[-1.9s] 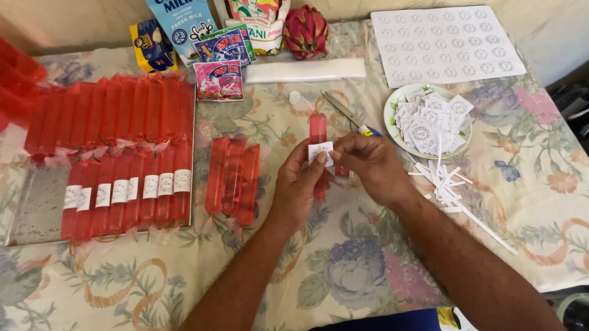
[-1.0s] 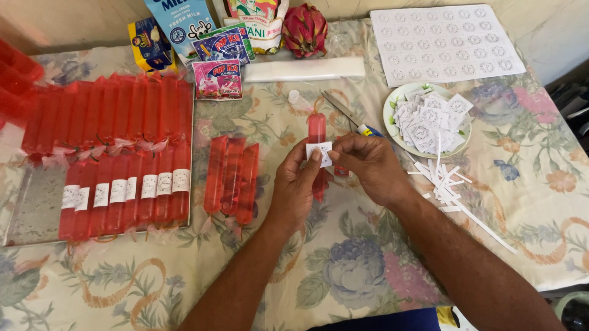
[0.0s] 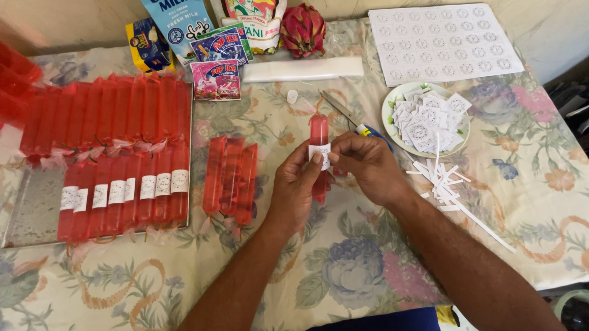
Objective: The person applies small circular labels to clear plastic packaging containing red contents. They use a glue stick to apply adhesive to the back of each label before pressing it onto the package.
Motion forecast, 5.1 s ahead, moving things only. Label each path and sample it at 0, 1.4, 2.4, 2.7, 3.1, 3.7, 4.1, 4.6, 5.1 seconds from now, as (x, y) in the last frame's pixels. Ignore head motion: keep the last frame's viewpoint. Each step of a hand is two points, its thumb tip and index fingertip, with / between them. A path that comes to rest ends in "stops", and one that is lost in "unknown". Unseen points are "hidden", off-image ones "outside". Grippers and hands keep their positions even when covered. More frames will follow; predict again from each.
red-filled plastic tube: (318, 156) (328, 163) (327, 162) (325, 162) (332, 165) (326, 164) (323, 166) (320, 168) (310, 169)
small white paper label: (319, 155) (329, 166) (328, 165) (326, 164) (333, 166) (327, 166) (324, 166) (321, 169) (310, 167)
left hand: (318, 154)/(322, 139) (323, 152)/(335, 146) (321, 153)/(334, 149) (316, 151)/(331, 148) (324, 155)/(338, 150) (323, 153)/(331, 143) (319, 156)/(324, 148) (320, 158)/(313, 154) (305, 145)/(318, 137)
right hand: (327, 158)/(331, 162) (333, 160)/(336, 149) (330, 162)/(333, 148) (326, 181)/(329, 154) (343, 144)/(337, 143) (331, 163)/(331, 140) (316, 173)/(324, 138) (316, 175)/(322, 128) (314, 174)/(318, 144)

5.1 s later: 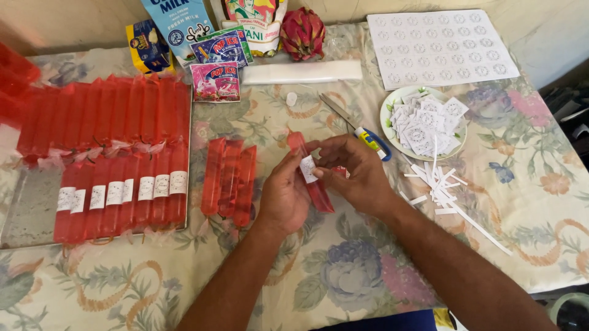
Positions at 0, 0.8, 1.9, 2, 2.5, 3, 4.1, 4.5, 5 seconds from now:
red-filled plastic tube: (309, 171) (304, 168) (301, 168) (301, 167) (302, 167) (305, 170) (233, 174) (50, 160) (27, 205)
small white paper label: (309, 169) (306, 165) (302, 164) (301, 163) (304, 165) (308, 167) (238, 172) (42, 160) (20, 208)
left hand: (304, 148)/(317, 139) (298, 145)/(304, 132) (289, 146)/(307, 136) (291, 146)/(307, 136) (297, 147)/(305, 136) (301, 149)/(309, 142) (240, 152)/(232, 154) outside outside/(0, 243)
right hand: (313, 176)/(317, 146) (305, 179)/(303, 152) (338, 143)/(337, 151) (333, 147)/(332, 153) (315, 167)/(312, 149) (355, 131)/(352, 125) (358, 130)/(360, 122) (351, 134)/(352, 128) (348, 137)/(350, 129)

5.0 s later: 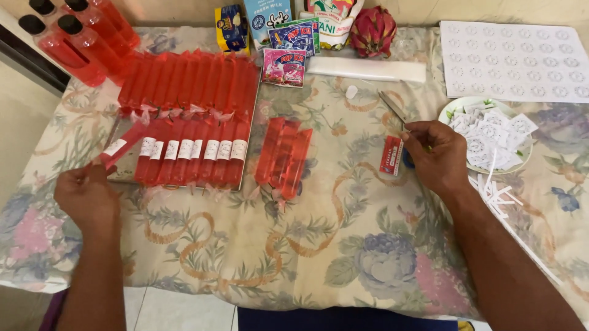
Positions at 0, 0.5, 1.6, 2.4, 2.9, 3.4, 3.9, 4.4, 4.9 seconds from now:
red-filled plastic tube: (121, 146) (130, 153) (137, 150) stops
small white paper label: (115, 147) (128, 150) (134, 149) stops
red-filled plastic tube: (296, 164) (296, 164) (296, 164) (309, 167) (330, 168) (338, 168) (334, 174) stops
small white paper label: hidden hidden hidden hidden hidden hidden hidden (490, 127) (412, 122)
left hand: (97, 162)/(97, 172) (125, 173)/(116, 174) (207, 154)/(201, 143) (311, 179)/(302, 174) (333, 183)/(326, 179) (376, 183)/(361, 166) (422, 171)/(409, 151) (399, 158)/(406, 150) (410, 145)/(398, 131)
right hand: (405, 135)/(407, 128) (406, 135)/(407, 129) (422, 126)/(423, 122) (421, 125)/(422, 125) (425, 125)/(427, 122) (492, 127)/(499, 116) (473, 154)/(487, 139) (490, 129)/(489, 124) (421, 126)/(425, 127)

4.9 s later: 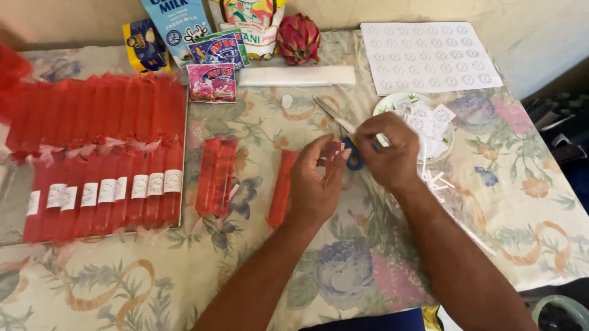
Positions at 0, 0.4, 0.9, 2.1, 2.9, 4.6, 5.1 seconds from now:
small white paper label: (347, 126) (327, 138) (345, 156) (340, 162) (330, 140) (351, 148) (353, 148)
yellow and white glue stick: (360, 144) (360, 144) (359, 145) (371, 122) (370, 124) (331, 139) (332, 138)
left hand: (347, 152)/(334, 138) (329, 146)/(332, 139) (335, 159)/(345, 153) (337, 152)/(343, 141) (322, 148)/(326, 143) (345, 152)/(344, 145) (346, 152)/(346, 145)
right hand: (356, 129)/(359, 130) (331, 147)/(329, 151) (364, 136)/(368, 125) (370, 123)/(367, 116) (377, 119)/(367, 119) unknown

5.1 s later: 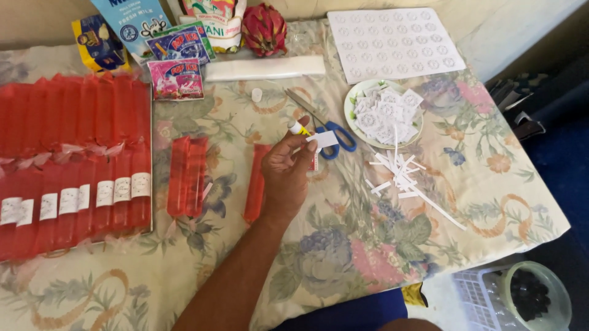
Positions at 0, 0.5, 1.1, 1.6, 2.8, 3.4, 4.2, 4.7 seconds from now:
small white paper label: (323, 140) (316, 141) (315, 137) (309, 135) (296, 136) (296, 136) (302, 134) (302, 134)
yellow and white glue stick: (301, 131) (295, 133) (295, 128) (332, 109) (318, 133) (317, 135) (330, 125) (325, 128)
left hand: (316, 143)/(316, 137) (310, 143)/(310, 139) (308, 141)/(308, 138) (304, 141)/(303, 141) (297, 142)/(295, 125) (303, 145)/(303, 127) stops

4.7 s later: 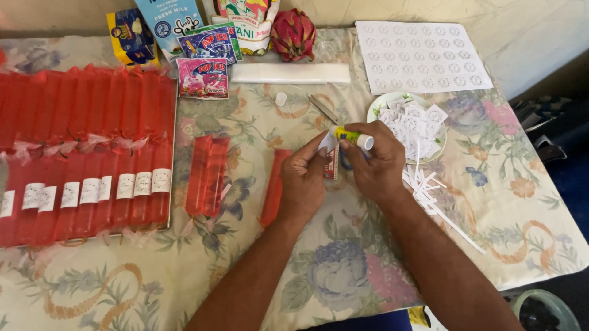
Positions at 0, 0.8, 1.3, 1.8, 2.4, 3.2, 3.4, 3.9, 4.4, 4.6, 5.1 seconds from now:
yellow and white glue stick: (352, 137) (354, 136) (345, 147) (358, 138) (374, 129) (366, 134) (344, 148) (355, 141) (359, 137) (342, 150) (343, 151)
left hand: (324, 152)/(329, 132) (324, 153)/(329, 133) (323, 151)/(328, 131) (321, 148)/(326, 129) (324, 150)/(331, 133) (320, 147)/(326, 130) (319, 146)/(326, 128) (318, 146)/(324, 128) (317, 145)/(323, 129) stops
right hand: (344, 138)/(347, 127) (346, 137)/(349, 126) (337, 148)/(339, 136) (349, 140)/(353, 129) (361, 130)/(364, 120) (354, 136)/(357, 126) (336, 148)/(337, 138) (344, 143)/(348, 132) (350, 141)/(353, 130) (333, 149)/(333, 139) (333, 151)/(335, 139)

